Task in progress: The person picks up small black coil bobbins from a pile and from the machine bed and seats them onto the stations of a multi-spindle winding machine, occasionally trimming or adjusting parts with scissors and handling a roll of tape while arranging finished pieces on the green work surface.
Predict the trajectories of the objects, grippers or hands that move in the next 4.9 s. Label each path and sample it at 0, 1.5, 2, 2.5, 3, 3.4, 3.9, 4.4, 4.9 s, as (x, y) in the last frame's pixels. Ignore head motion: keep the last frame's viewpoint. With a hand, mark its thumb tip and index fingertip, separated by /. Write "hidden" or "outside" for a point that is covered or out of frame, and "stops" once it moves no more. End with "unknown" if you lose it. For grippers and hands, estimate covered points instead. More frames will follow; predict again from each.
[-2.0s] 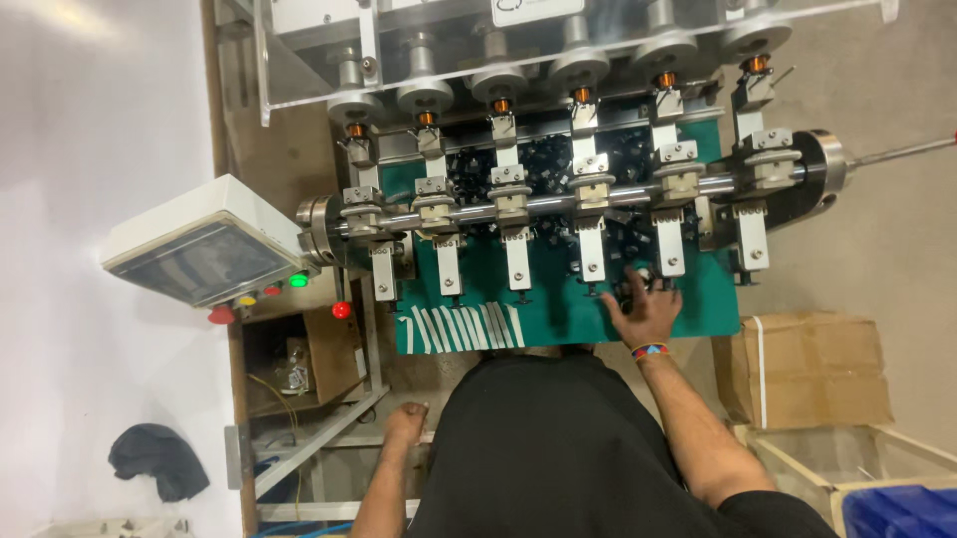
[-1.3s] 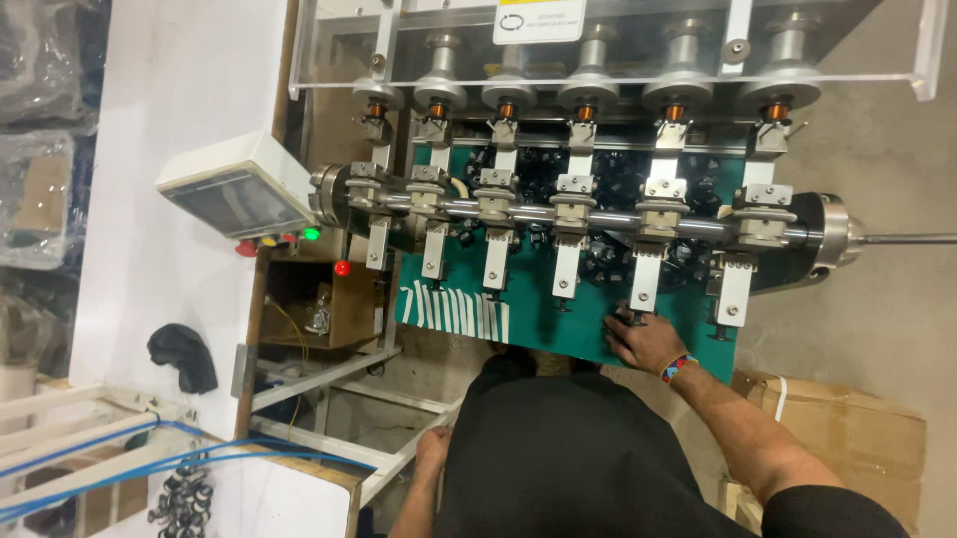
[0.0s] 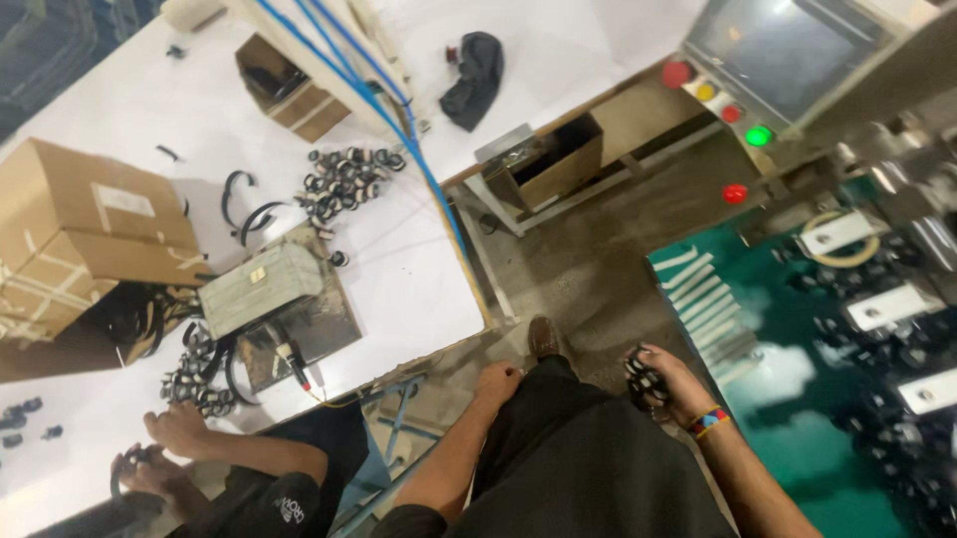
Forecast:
dark grey cloth: (474, 79) (497, 86) (691, 325) (755, 397) (814, 459) outside (806, 480) (778, 424) (790, 383)
left hand: (529, 365)/(522, 364) (501, 112)/(509, 92) (679, 358)/(688, 293) (694, 380)/(700, 360) (646, 369)/(653, 345) (615, 351)/(614, 332) (628, 324)/(629, 308) (587, 294)/(588, 283) (626, 307)/(632, 296)
right hand: (643, 354)/(630, 360) (627, 387)/(635, 376) (673, 328)/(672, 310) (744, 402)/(757, 410) (783, 441)/(795, 445) (834, 533)/outside (782, 477)/(798, 482) (768, 427)/(781, 427) (768, 381)/(781, 375)

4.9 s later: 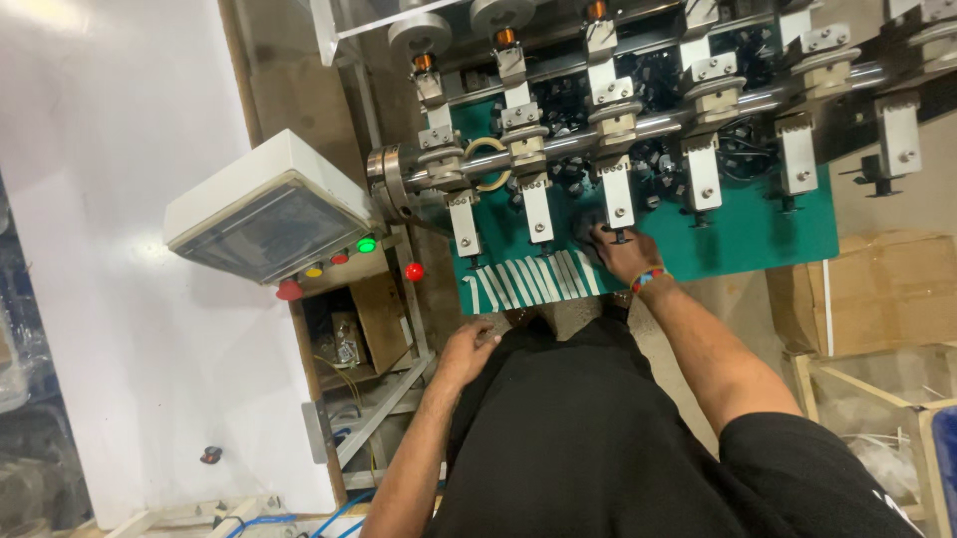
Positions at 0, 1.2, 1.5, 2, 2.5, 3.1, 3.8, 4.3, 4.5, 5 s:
dark grey cloth: (594, 230) (280, 433) (268, 447) (277, 449) stops
roll of cream masking tape: (486, 164) (486, 164) (507, 206) (544, 277) (692, 317) (726, 304) (704, 327) (706, 307) (690, 306) (693, 319)
left hand: (496, 338)/(489, 324) (291, 436)/(280, 440) (298, 435)/(267, 441) (514, 315)/(495, 287) (670, 299)/(655, 286) (688, 236)/(686, 236) (683, 331)/(668, 310) (674, 255)/(665, 242) (666, 258)/(656, 225) (662, 279)/(650, 269)
right hand: (591, 240)/(588, 226) (523, 223)/(510, 196) (494, 199)/(492, 179) (550, 298)/(553, 289) (677, 318)/(673, 323) (712, 289)/(691, 311) (678, 338)/(677, 325) (687, 290)/(671, 312) (664, 284)/(665, 315) (676, 309)/(659, 323)

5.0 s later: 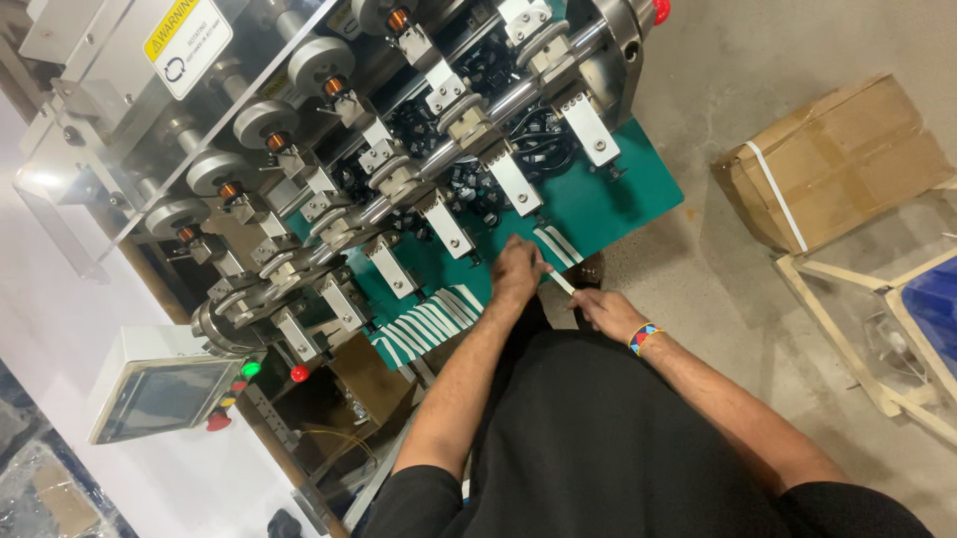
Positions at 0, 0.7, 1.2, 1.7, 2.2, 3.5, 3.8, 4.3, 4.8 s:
roll of cream masking tape: (580, 300) (567, 309) (573, 292) (566, 311) (569, 309) (538, 324) (562, 330) (549, 317) (544, 311)
strip of cream tape: (559, 279) (546, 254) stops
left hand: (553, 265)/(538, 261) (561, 307)/(545, 293) (538, 251)/(523, 243) (558, 307)/(543, 301) (528, 253)/(510, 241) (524, 317)/(507, 291) (509, 263)/(496, 263) (532, 297)/(520, 289) (514, 264)/(487, 246)
right hand: (572, 291)/(569, 305) (552, 318)/(561, 310) (556, 275)/(558, 300) (551, 318)/(554, 310) (542, 277)/(555, 308) (523, 333)/(533, 317) (552, 334)/(559, 327) (541, 322)/(544, 314) (535, 300)/(549, 305)

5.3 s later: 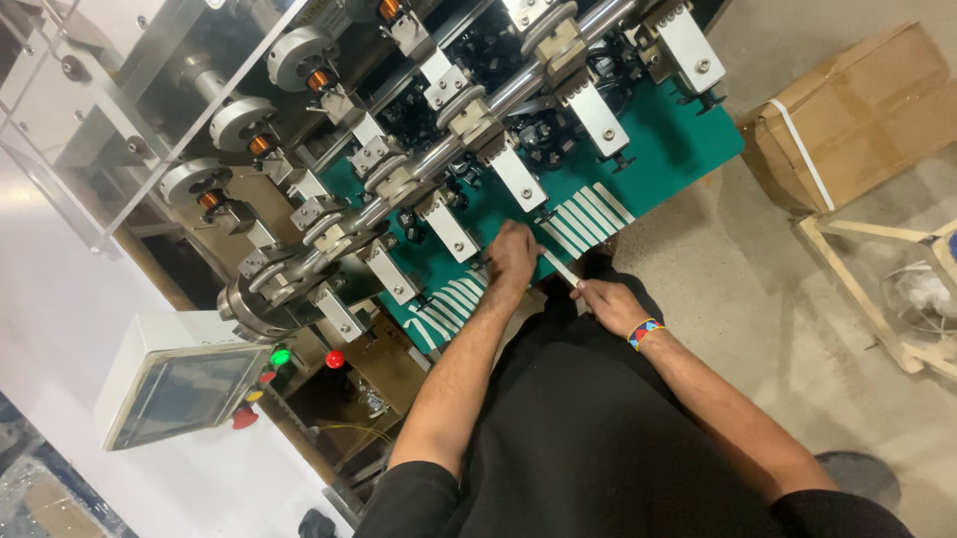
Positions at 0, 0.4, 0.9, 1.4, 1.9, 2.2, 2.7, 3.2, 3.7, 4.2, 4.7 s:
roll of cream masking tape: (583, 293) (577, 286) (578, 298) (555, 304) (566, 290) (553, 310) (566, 306) (554, 311) (562, 290) (475, 267) (413, 233)
left hand: (546, 244)/(532, 244) (544, 242)/(524, 220) (537, 239)/(527, 235) (551, 303)/(533, 291) (520, 242)/(510, 237) (542, 302)/(527, 290) (516, 243)/(504, 238) (533, 280)/(522, 282) (515, 292)/(504, 279) (492, 406)/(493, 402) (498, 406)/(503, 401)
right hand: (576, 280)/(572, 295) (562, 273)/(575, 283) (570, 273)/(562, 291) (542, 316)/(544, 302) (549, 278)/(555, 297) (537, 316)/(544, 309) (540, 281)/(548, 304) (549, 310)/(546, 315) (547, 294)/(559, 299) (490, 291)/(480, 278) (424, 237)/(426, 237)

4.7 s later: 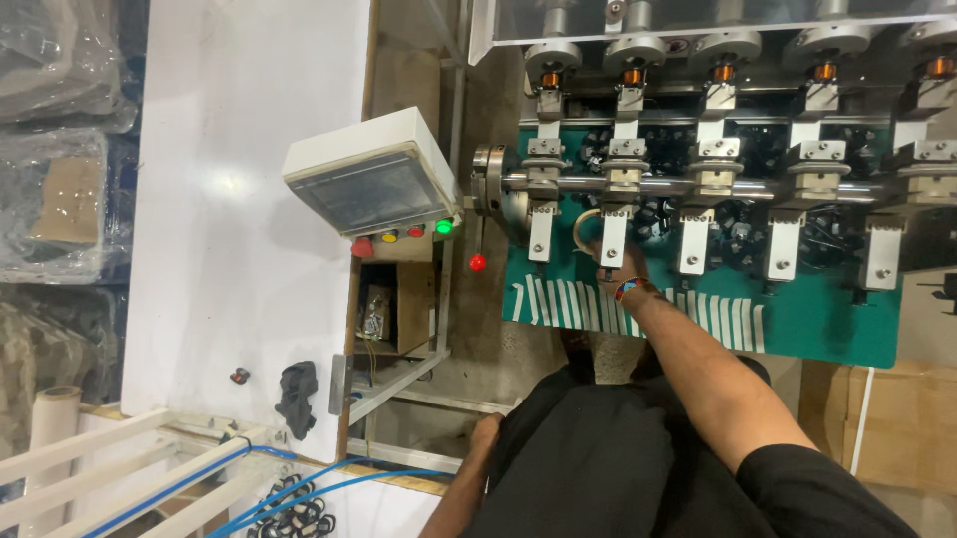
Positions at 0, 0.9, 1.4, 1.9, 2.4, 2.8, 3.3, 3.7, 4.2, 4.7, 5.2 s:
left hand: (512, 414)/(513, 414) (569, 381)/(548, 372) (591, 367)/(581, 351) (574, 346)/(573, 349) (578, 348)/(587, 345) (563, 352)/(569, 350) (553, 357)/(558, 355) (560, 357)/(564, 353) (568, 358)/(571, 354) (566, 363)/(569, 359) (565, 366)/(568, 361)
right hand: (589, 243)/(585, 243) (770, 418)/(772, 406) (785, 398)/(777, 384) (768, 380)/(765, 376) (754, 386)/(756, 375) (744, 380)/(742, 360) (742, 373)/(743, 357) (737, 385)/(736, 367) stops

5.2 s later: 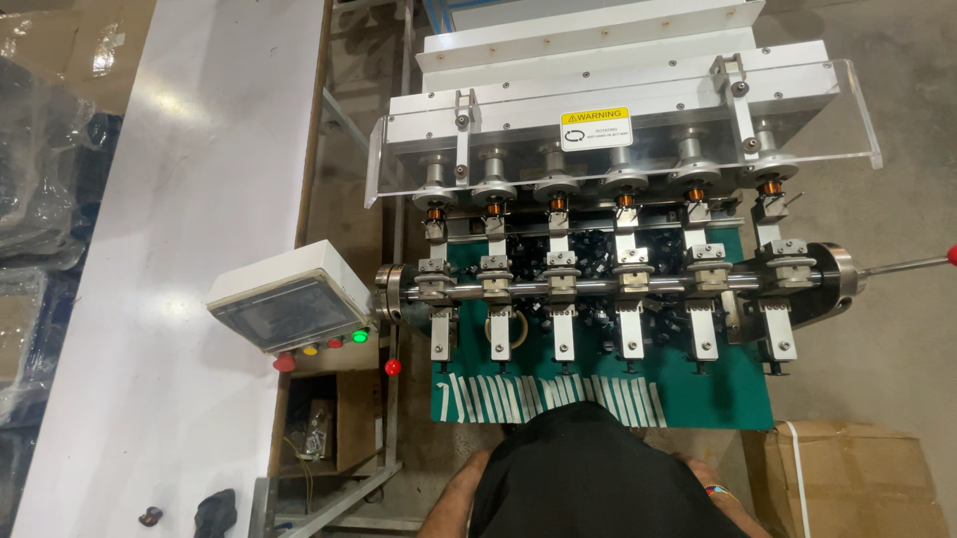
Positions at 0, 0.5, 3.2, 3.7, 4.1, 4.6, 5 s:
left hand: (501, 465)/(505, 460) (499, 472)/(502, 466) (393, 334)/(419, 345) (348, 338)/(388, 327) (342, 331)/(388, 321) (485, 439)/(483, 462) (509, 433)/(504, 447)

